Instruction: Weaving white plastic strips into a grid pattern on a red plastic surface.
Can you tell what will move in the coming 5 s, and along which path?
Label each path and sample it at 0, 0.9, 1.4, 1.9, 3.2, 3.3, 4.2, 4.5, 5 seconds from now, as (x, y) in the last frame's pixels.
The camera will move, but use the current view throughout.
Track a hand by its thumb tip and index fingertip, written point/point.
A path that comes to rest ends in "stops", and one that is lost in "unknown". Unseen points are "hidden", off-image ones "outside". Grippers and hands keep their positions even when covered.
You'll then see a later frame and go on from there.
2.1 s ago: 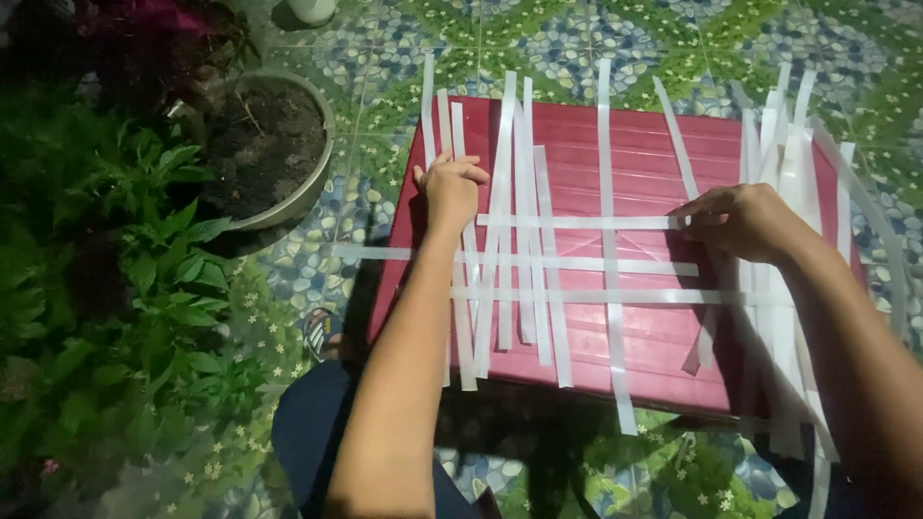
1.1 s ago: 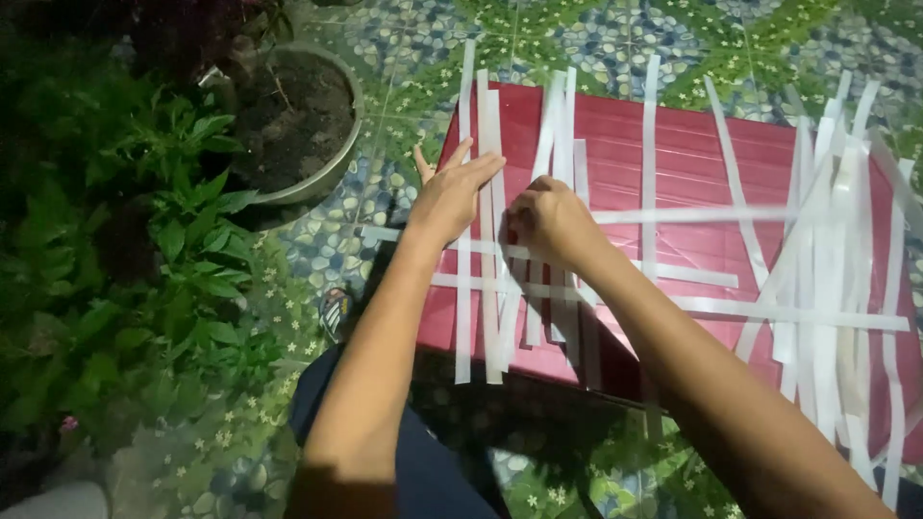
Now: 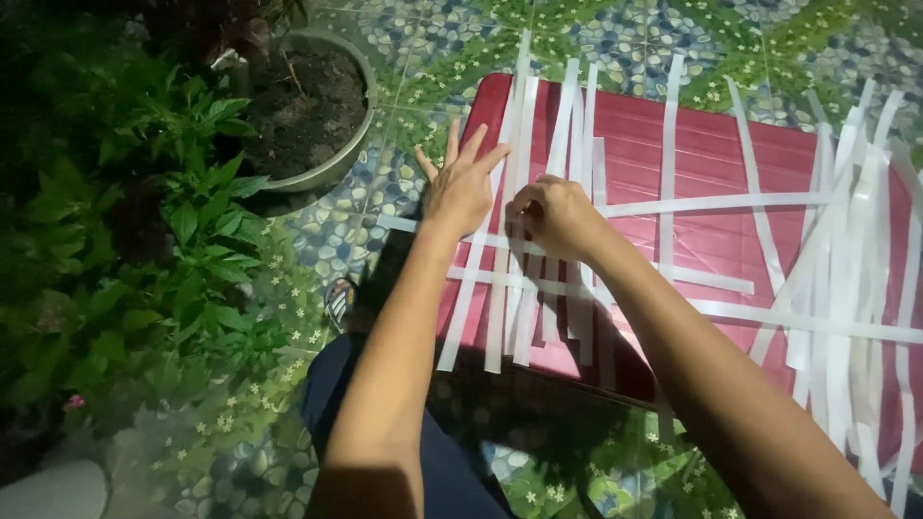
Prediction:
white plastic strip: (678, 205) (673, 205) (675, 208) (667, 210) (663, 214) (666, 215) (648, 212) (646, 218) (640, 220)
left hand: (483, 176)/(507, 156) (478, 178)/(503, 148) (478, 181)/(501, 152) (480, 181)/(500, 153) (469, 177)/(486, 136) (468, 176)/(486, 137) (468, 178)/(488, 140) (464, 183)/(491, 141) (505, 149)/(504, 95)
right hand: (525, 217)/(515, 211) (517, 225)/(507, 172) (516, 226)/(503, 174) (513, 216)/(504, 206) (748, 222)/(751, 183) (787, 246)/(779, 215) (726, 223)/(706, 211) (717, 228)/(698, 217) (703, 230)/(686, 218)

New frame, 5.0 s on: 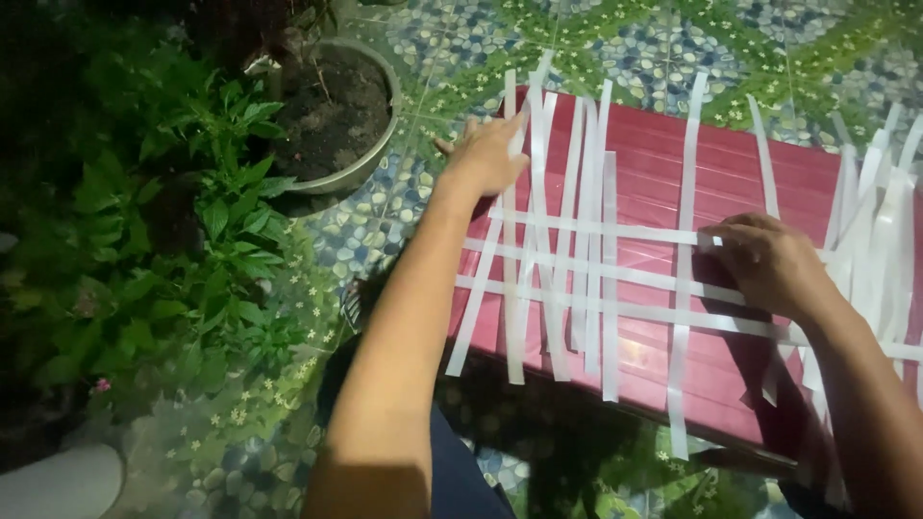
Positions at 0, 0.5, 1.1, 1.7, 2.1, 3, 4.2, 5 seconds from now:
white plastic strip: (656, 235) (652, 237) (651, 243) (641, 255) (641, 253) (636, 248) stops
long white plastic strip: (684, 262) (684, 262) (684, 262) (684, 262) (689, 269) (606, 263) stops
left hand: (525, 161)/(526, 109) (580, 206)/(582, 158) (585, 274)/(586, 217) (567, 240)/(550, 245) (564, 234)/(549, 238) (559, 234)/(546, 240) (554, 223)/(542, 232) (549, 223)/(543, 236)
right hand: (720, 248)/(703, 235) (681, 277)/(690, 223) (609, 319)/(626, 232) (607, 312)/(620, 228) (654, 308)/(679, 234) (600, 303)/(607, 272) (548, 281)/(556, 239) (544, 369)/(531, 315)

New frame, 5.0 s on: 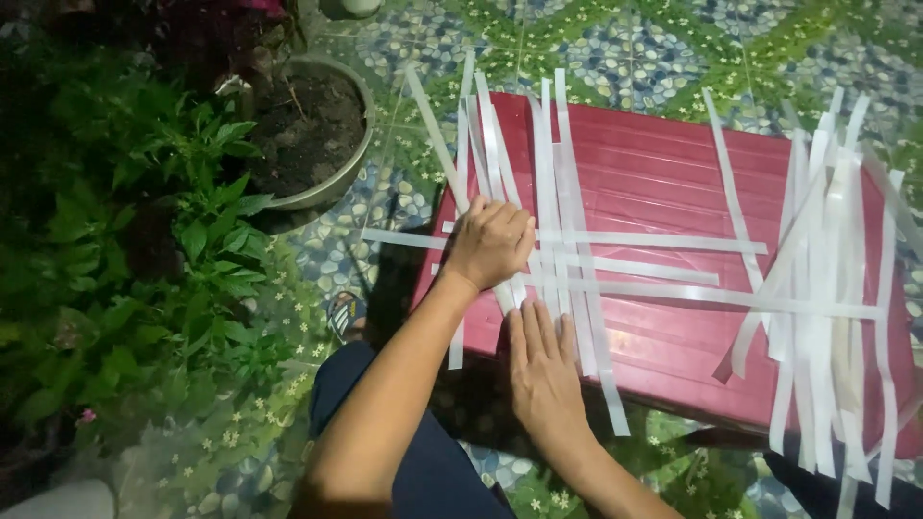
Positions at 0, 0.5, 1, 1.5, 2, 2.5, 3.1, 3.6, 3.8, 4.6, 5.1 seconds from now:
right hand: (531, 361)/(515, 310) (519, 362)/(496, 330) (516, 370)/(483, 332) (570, 333)/(565, 282) (587, 321)/(579, 289) (543, 349)/(539, 327) (517, 348)/(542, 293) (603, 348)/(550, 302) (570, 336)/(546, 305) (597, 333)/(585, 279) (592, 265)/(587, 227)

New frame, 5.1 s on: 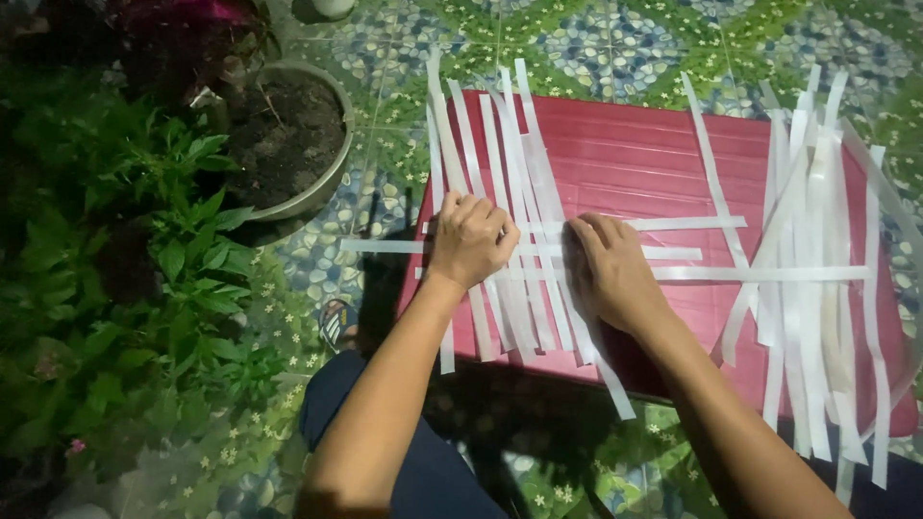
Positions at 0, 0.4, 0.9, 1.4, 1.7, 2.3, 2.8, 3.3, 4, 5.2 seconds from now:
right hand: (578, 261)/(571, 223) (560, 247)/(557, 229) (568, 240)/(557, 235) (569, 238)/(556, 237) (568, 241)/(556, 240) (567, 243)/(556, 242) (587, 317)/(581, 292) (568, 349)/(573, 294) (569, 362)/(559, 305) (580, 372)/(569, 297)

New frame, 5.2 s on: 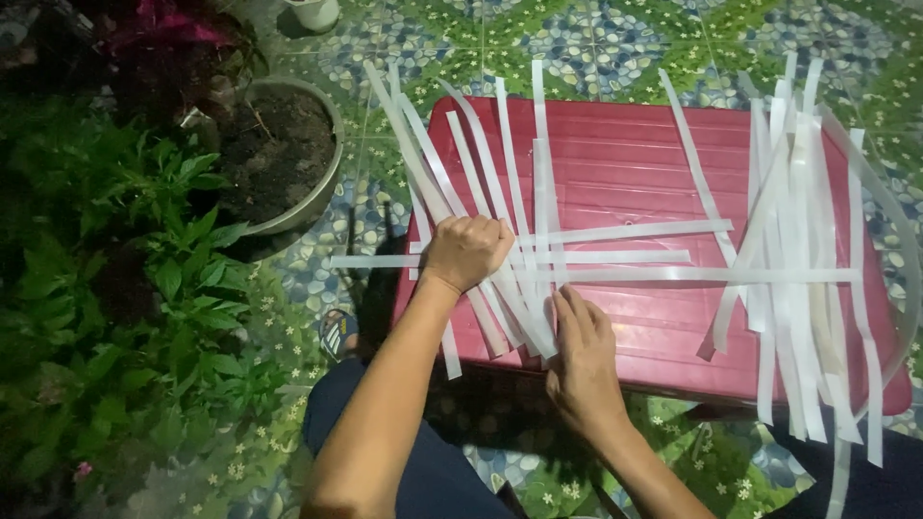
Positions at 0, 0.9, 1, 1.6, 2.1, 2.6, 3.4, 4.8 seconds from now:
left hand: (500, 223)/(488, 249) (501, 226)/(491, 241) (500, 227)/(491, 241) (500, 228)/(490, 242) (500, 227)/(491, 240) (500, 227)/(491, 240) (500, 221)/(489, 236) (490, 212)/(482, 231)
right hand: (574, 368)/(557, 294) (534, 307)/(516, 289) (545, 313)/(521, 287) (559, 322)/(542, 313) (572, 319)/(551, 297) (543, 292)/(523, 274) (521, 345)/(505, 312) (516, 366)/(503, 348)

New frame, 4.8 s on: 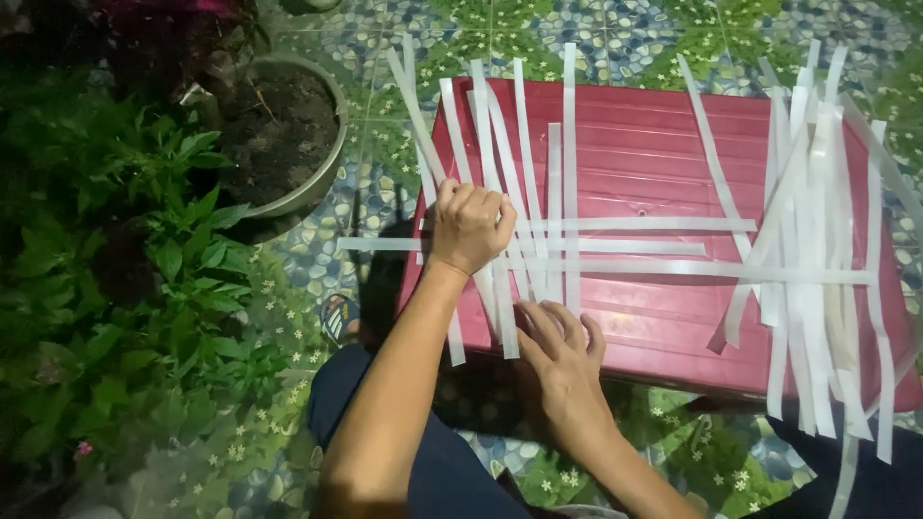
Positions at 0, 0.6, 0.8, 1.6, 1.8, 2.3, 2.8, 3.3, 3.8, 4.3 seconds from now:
white plastic strip: (588, 223) (586, 224) (588, 225) (589, 223) (591, 222) (590, 224) (611, 239) (623, 240) (618, 241) (608, 235)
long white plastic strip: (573, 231) (573, 231) (573, 231) (573, 231) (573, 231) (572, 227) (615, 242) (626, 244) stops
lattice of woven white plastic strips: (512, 247) (510, 246) (512, 245) (511, 244) (511, 244) (513, 246) (554, 250) stops
left hand: (502, 198)/(492, 217) (501, 198)/(491, 217) (500, 198)/(490, 218) (504, 199)/(496, 213) (504, 199)/(496, 214) (505, 200)/(497, 213) (553, 199)/(546, 208) (556, 200)/(548, 209) (534, 178)/(527, 184) (495, 203)/(505, 181)
right hand: (525, 355)/(512, 337) (547, 353)/(518, 328) (549, 357)/(512, 328) (526, 274)/(516, 240) (524, 270)/(521, 234) (526, 268)/(533, 231) (560, 273)/(576, 237) (560, 270)/(570, 217) (552, 255)/(559, 216) (517, 278)/(509, 248)

